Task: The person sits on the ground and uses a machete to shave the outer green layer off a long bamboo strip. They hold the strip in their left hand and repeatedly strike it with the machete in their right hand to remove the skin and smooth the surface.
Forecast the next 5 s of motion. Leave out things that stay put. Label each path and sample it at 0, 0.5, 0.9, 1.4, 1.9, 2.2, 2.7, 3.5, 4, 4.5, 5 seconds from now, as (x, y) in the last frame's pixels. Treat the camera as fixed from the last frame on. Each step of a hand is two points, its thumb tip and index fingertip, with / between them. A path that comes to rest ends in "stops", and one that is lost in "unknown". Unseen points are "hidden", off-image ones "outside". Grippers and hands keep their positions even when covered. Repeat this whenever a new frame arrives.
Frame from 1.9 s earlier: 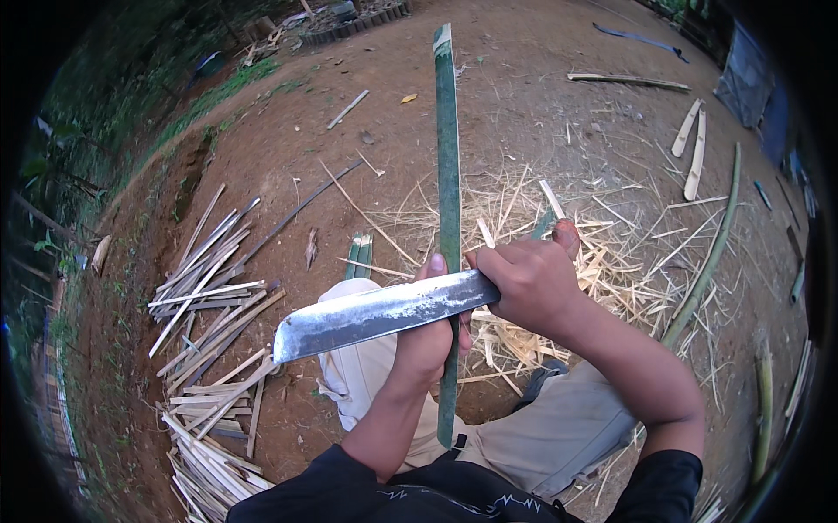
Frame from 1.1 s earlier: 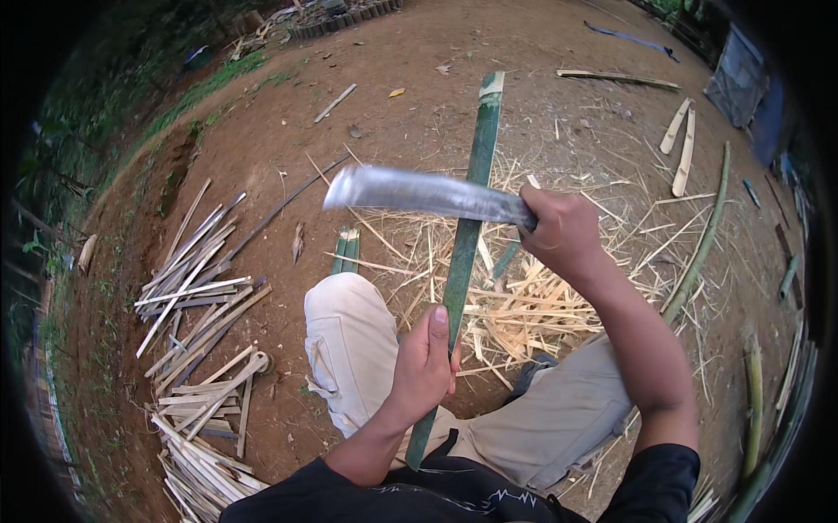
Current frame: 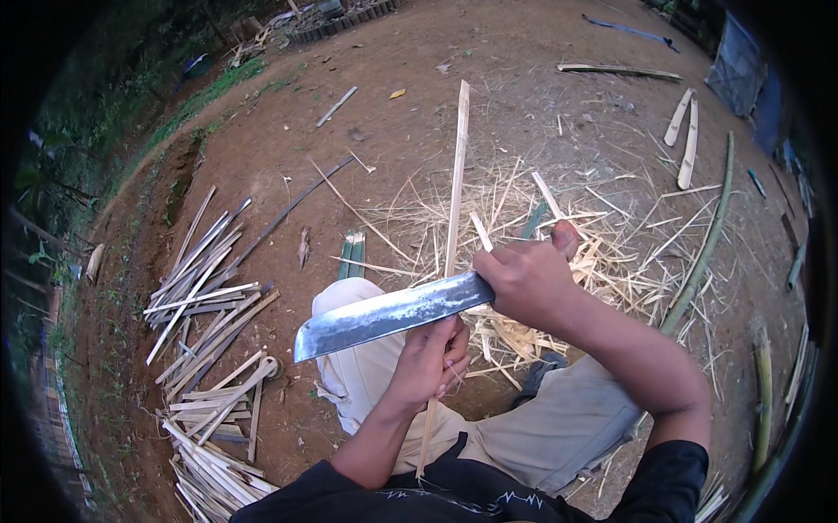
machete with reddish wooden handle: (435, 302) (435, 264) (586, 80) (444, 281) (472, 175) (448, 238) (575, 137) (544, 135) (645, 109) (619, 109) (534, 141)
green-skinned bamboo strip: (449, 268) (444, 287) (515, 295) (449, 255) (468, 288) (448, 283) (464, 274) (476, 291) (483, 297) (447, 281) (453, 274)
left hand: (443, 308)/(453, 347) (446, 328)/(447, 365) (454, 374)/(451, 398) (431, 316)/(454, 351) (462, 344)/(466, 375) (457, 345)/(457, 380) (439, 331)/(453, 373) (465, 329)/(461, 357) (450, 349)/(454, 381) (426, 326)/(438, 364) (425, 326)/(440, 371)
right hand: (491, 272)/(496, 273) (505, 231)/(511, 235) (585, 161)/(595, 166) (509, 251)/(516, 253) (538, 214)/(543, 215) (528, 208)/(529, 212) (547, 171)/(557, 182) (512, 189)/(515, 210) (590, 136)/(587, 147) (572, 142)/(571, 145) (500, 201)/(493, 192)

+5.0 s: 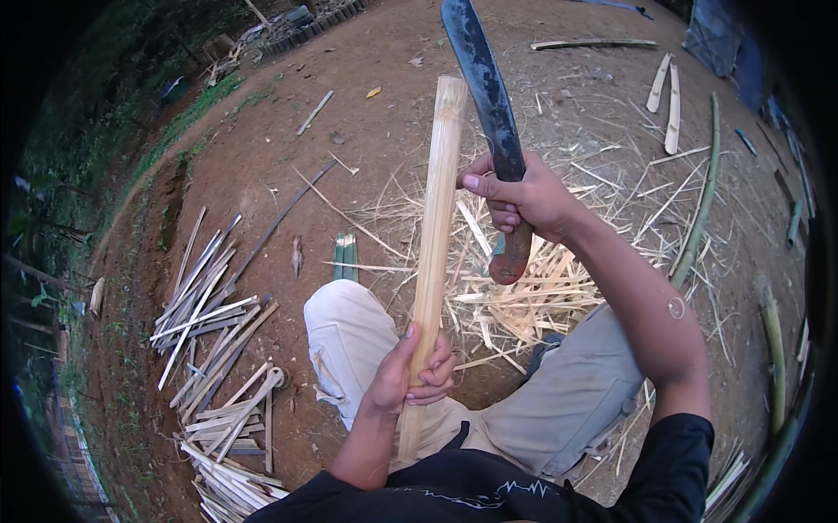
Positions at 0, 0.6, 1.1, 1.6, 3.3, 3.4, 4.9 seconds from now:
machete with reddish wooden handle: (498, 120) (516, 110) (504, 134) (528, 110) (418, 278) (420, 275) (555, 96)
green-skinned bamboo strip: (432, 265) (441, 264) (451, 268) (436, 274) (436, 248) (438, 245) (469, 293)
left hand: (410, 321)/(431, 364) (416, 326)/(437, 368) (418, 328)/(438, 367) (414, 329)/(432, 365) (445, 277)/(457, 297) (446, 278)/(458, 298) (466, 333)/(471, 342)
right hand: (469, 185)/(464, 178) (479, 158)/(482, 162) (478, 164)/(482, 181) (484, 153)/(488, 149) (473, 250)/(475, 246) (472, 249)/(475, 245) (566, 140)/(571, 144)

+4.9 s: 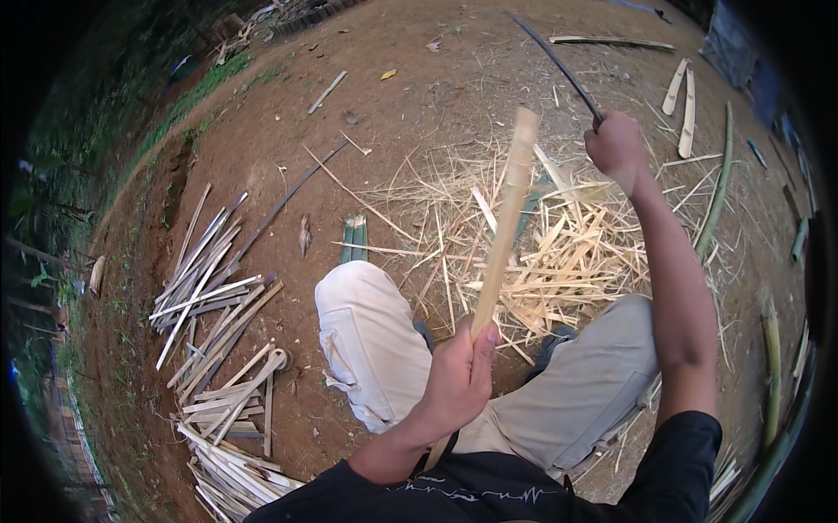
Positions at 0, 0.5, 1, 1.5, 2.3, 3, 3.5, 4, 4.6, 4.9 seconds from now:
machete with reddish wooden handle: (581, 92) (441, 264) (451, 244) (458, 228) (469, 144) (440, 232) (470, 179) (445, 216) (459, 156) (523, 109)
green-skinned bamboo strip: (492, 281) (462, 238) (461, 270) (453, 266) (445, 282) (444, 251) (454, 243) (452, 256) (432, 272) (427, 255)
left hand: (489, 321)/(491, 331) (470, 269)/(481, 290) (475, 275)/(478, 293) (465, 279)/(470, 295) (455, 294)/(461, 309) (446, 247)/(463, 265) (464, 251)/(474, 274) (460, 267)/(469, 289) (439, 286)/(446, 303) (432, 269)/(446, 287)
right hand: (589, 135)/(593, 140) (496, 241)/(500, 236) (507, 219)/(506, 213) (530, 194)/(528, 194) (517, 187)/(519, 188) (495, 209)/(501, 207) (527, 166)/(530, 168) (509, 188)/(511, 188) (521, 166)/(527, 169) (555, 153)/(555, 152)

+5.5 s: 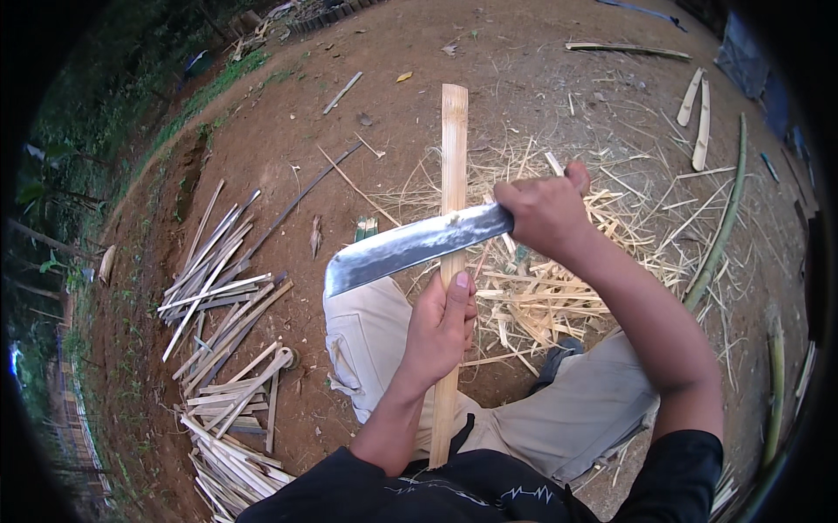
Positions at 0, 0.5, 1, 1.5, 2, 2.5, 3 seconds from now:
machete with reddish wooden handle: (458, 229) (564, 108) (575, 83) (567, 97) (593, 93) (557, 115) (490, 214)
green-skinned bamboo strip: (452, 264) (458, 247) (481, 232) (493, 242) (466, 245) (421, 228) (391, 219)
left hand: (469, 282)/(478, 299) (451, 252)/(478, 277) (479, 253)/(496, 257) (504, 272)/(492, 274) (469, 267)/(464, 272) (419, 228)/(430, 232) (371, 208)/(386, 194)
right hand: (520, 198)/(526, 197) (550, 166)/(567, 176) (500, 154)/(517, 158) (520, 153)/(531, 177) (535, 136)/(542, 157) (515, 187)/(523, 169) (465, 259)/(478, 261)

